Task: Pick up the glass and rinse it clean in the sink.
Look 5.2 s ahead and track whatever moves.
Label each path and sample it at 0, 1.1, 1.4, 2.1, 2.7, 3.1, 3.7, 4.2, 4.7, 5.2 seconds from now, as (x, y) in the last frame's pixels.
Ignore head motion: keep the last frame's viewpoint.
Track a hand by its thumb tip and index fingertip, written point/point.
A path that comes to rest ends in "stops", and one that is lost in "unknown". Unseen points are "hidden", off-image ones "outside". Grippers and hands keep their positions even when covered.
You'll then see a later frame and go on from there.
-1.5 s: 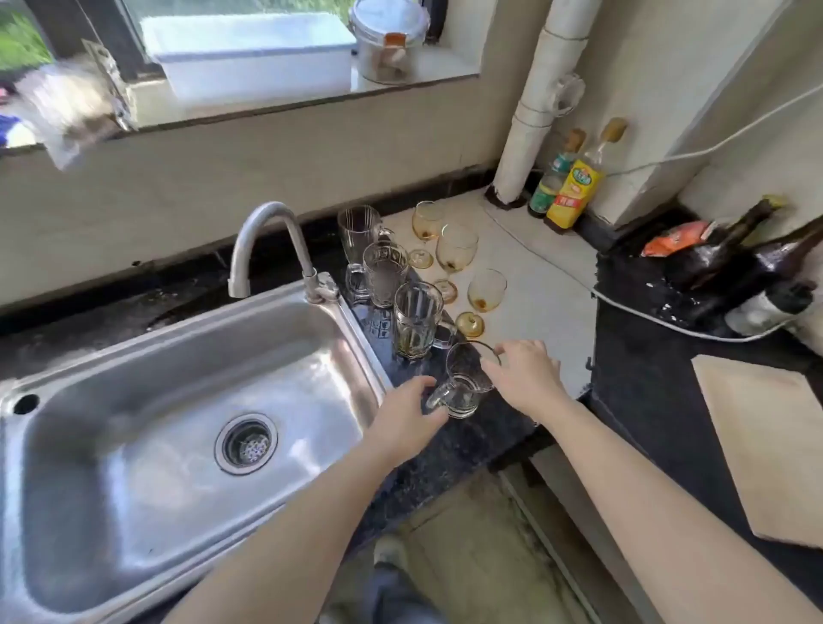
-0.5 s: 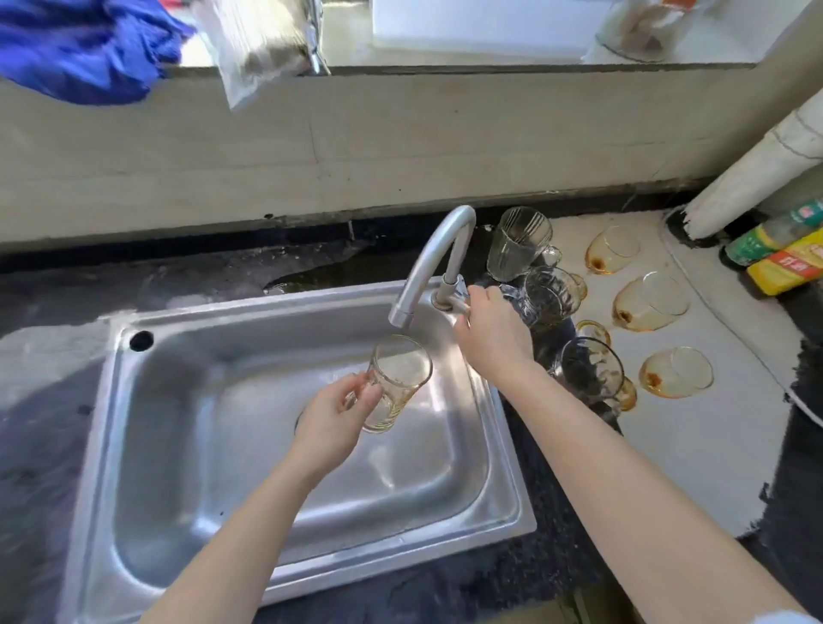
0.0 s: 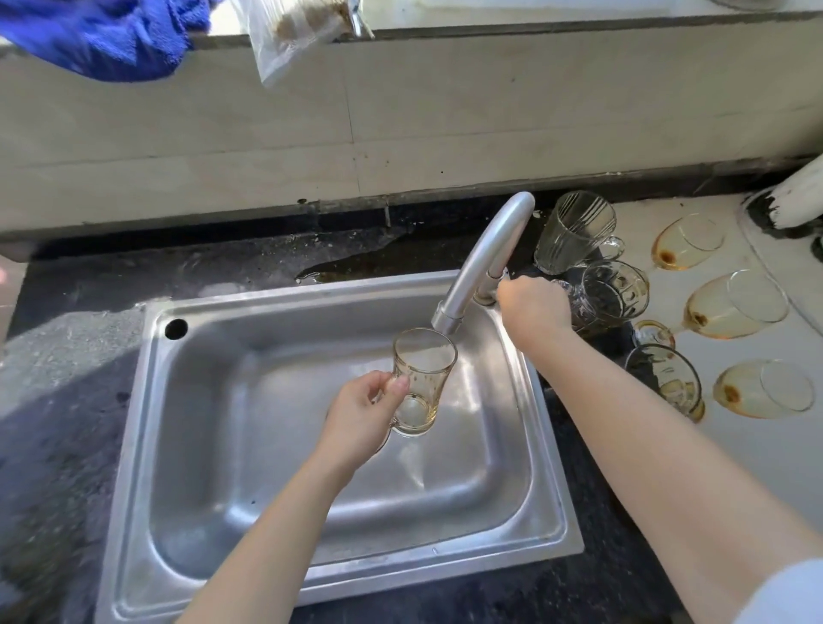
smooth clear glass mug: (420, 378) (406, 402) (419, 408) (399, 400) (400, 396) (407, 400) (384, 361) (418, 353) (465, 368) (458, 376)
left hand: (403, 377)/(401, 403) (382, 414)/(388, 424) (394, 423)/(397, 432) (374, 390)/(374, 412) (370, 388)/(385, 397) (363, 372)/(374, 391) (352, 362)/(358, 383) (372, 336)/(384, 355) (420, 324)/(428, 352) (405, 346)/(415, 364)
right hand: (524, 297)/(513, 294) (428, 421)/(415, 369) (406, 434)/(425, 369) (402, 417)/(408, 356) (406, 414)/(409, 352) (415, 367)/(411, 353) (405, 345)/(407, 363) (430, 340)/(418, 361) (476, 347)/(447, 390) (471, 372)/(444, 387)

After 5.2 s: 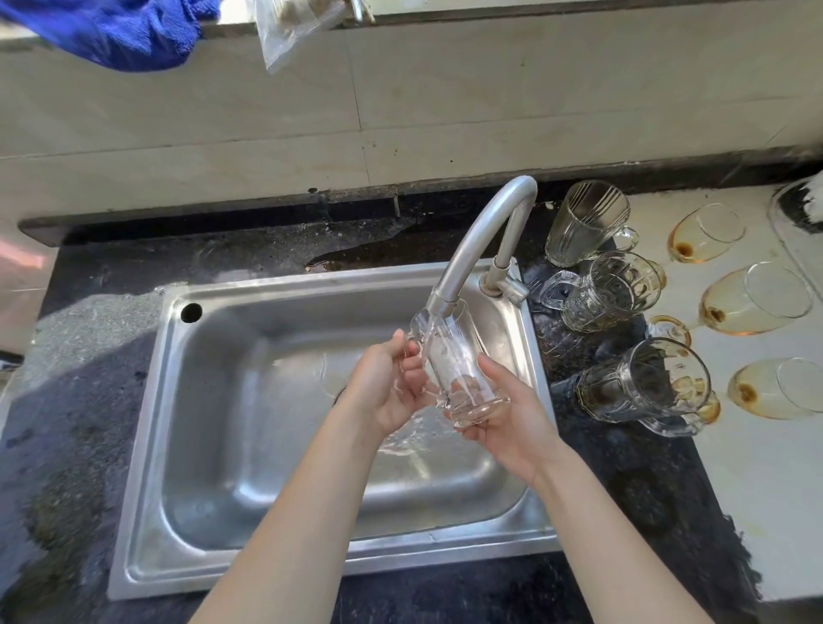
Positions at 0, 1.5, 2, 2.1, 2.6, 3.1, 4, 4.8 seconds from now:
smooth clear glass mug: (458, 364) (406, 353) (404, 348) (407, 345) (426, 354) (397, 350) (400, 363) (437, 381)
left hand: (407, 334)/(414, 351) (356, 314)/(366, 334) (387, 288)/(400, 311) (388, 293)/(394, 316) (404, 315)/(404, 330) (375, 317)/(373, 328) (364, 335)/(376, 336) (461, 378)/(429, 353)
right hand: (470, 360)/(444, 375) (415, 335)/(405, 365) (425, 331)/(423, 333) (432, 332)/(427, 349) (417, 366)/(448, 326) (417, 320)/(436, 322) (405, 329)/(418, 320) (452, 378)/(425, 392)

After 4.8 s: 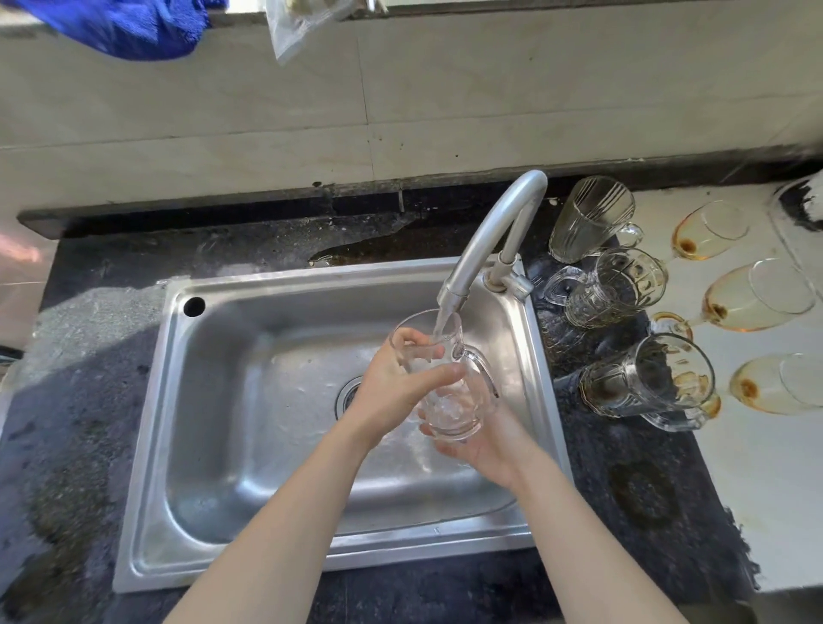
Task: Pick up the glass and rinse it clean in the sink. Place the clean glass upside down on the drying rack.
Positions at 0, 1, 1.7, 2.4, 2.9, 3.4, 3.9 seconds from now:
smooth clear glass mug: (444, 376) (429, 376) (447, 395) (446, 399) (443, 400) (462, 424) outside
left hand: (469, 372)/(435, 348) (463, 385)/(429, 348) (448, 354)/(438, 387) (388, 394)/(397, 400) (409, 423)/(421, 431) (378, 412)/(391, 386) outside
right hand: (457, 373)/(430, 387) (521, 281)/(510, 273) (459, 350)/(455, 348) (438, 344)/(456, 339) (425, 389)/(480, 347) (431, 446)/(482, 394) outside

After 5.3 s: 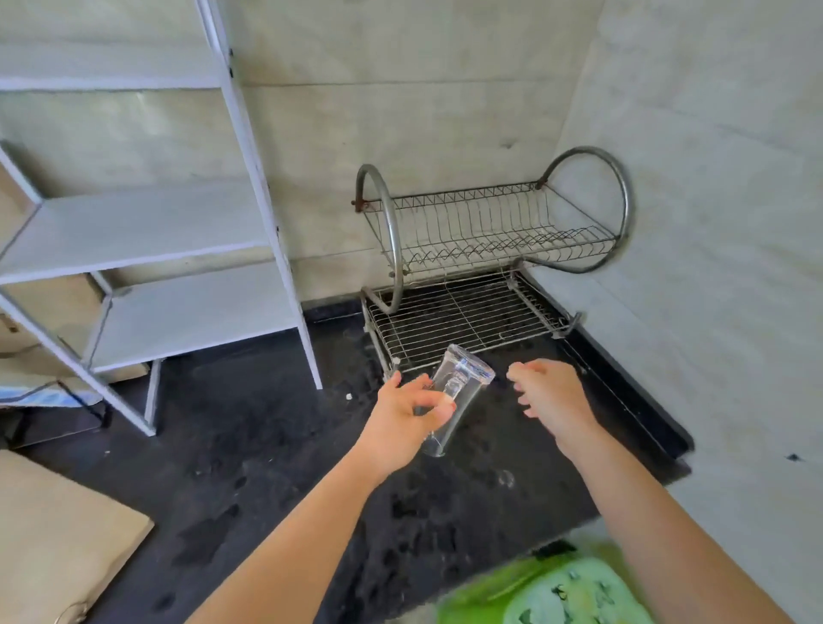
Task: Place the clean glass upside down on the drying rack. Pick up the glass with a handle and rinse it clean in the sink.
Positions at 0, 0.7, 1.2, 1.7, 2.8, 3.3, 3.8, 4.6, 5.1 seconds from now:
smooth clear glass mug: (451, 398) (441, 335) (418, 287) (397, 274) (390, 275) hidden hidden hidden hidden
left hand: (450, 405)/(458, 415) (447, 355)/(449, 346) (398, 351)/(404, 353) (399, 355)/(400, 355) (258, 447)/(263, 440) outside unknown
right hand: (503, 373)/(505, 383) (461, 322)/(458, 334) (432, 294)/(428, 304) (400, 280)/(405, 294) (310, 412)/(306, 411) outside unknown

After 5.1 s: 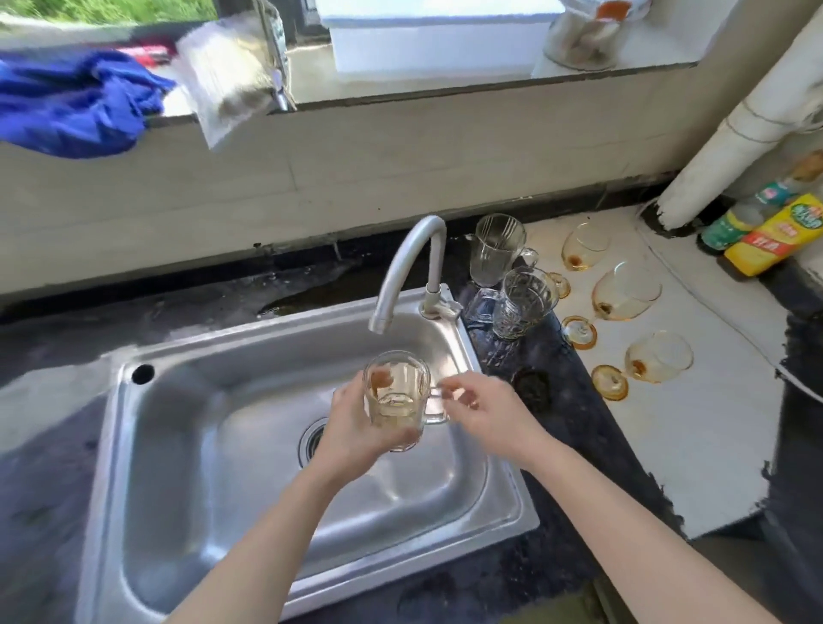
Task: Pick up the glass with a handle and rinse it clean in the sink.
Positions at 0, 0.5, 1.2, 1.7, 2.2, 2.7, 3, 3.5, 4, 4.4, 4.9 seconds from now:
faceted glass beer mug: (396, 396) (381, 376) (377, 383) (368, 404) (372, 395) (381, 418) (379, 429) (374, 417) (379, 385) (386, 397) (386, 391)
left hand: (422, 436)/(399, 379) (395, 405)/(369, 364) (396, 409)/(366, 369) (388, 431)/(362, 382) (389, 431)/(372, 382) (394, 444)/(378, 399) (393, 448)/(377, 413) (379, 404)/(379, 410) (364, 342)/(376, 372) (372, 326)/(379, 358) (375, 323)/(367, 344)
right hand: (445, 400)/(436, 388) (458, 306)/(452, 299) (451, 316)/(443, 313) (398, 380)/(403, 406) (398, 378)/(409, 403) (400, 392)/(412, 420) (398, 391)/(413, 422) (392, 366)/(396, 400) (403, 346)/(398, 369) (401, 345)/(406, 373) (402, 337)/(405, 363)

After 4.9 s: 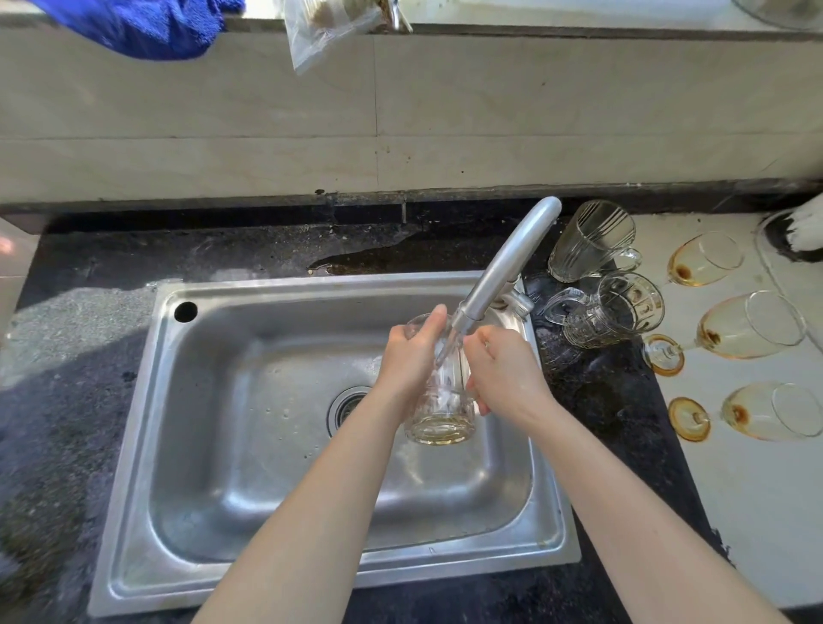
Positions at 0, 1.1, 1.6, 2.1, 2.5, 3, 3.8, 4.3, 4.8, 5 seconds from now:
faceted glass beer mug: (437, 381) (406, 372) (415, 376) (409, 374) (414, 371) (400, 382) (426, 375) (434, 354) (414, 360) (431, 364)
left hand: (443, 308)/(425, 326) (363, 363)/(366, 382) (366, 338)/(355, 369) (405, 321)/(366, 343) (414, 323)/(385, 338) (371, 322)/(368, 325) (449, 331)/(408, 320) (434, 316)/(417, 343) (407, 334)/(402, 347) (433, 335)/(398, 339)
right hand: (473, 331)/(470, 360) (434, 308)/(435, 333) (423, 345)/(421, 354) (420, 342)/(419, 356) (435, 335)/(434, 352) (422, 321)/(421, 350) (465, 325)/(456, 339) (446, 348)/(484, 326) (414, 379)/(437, 339) (431, 406)/(457, 354)

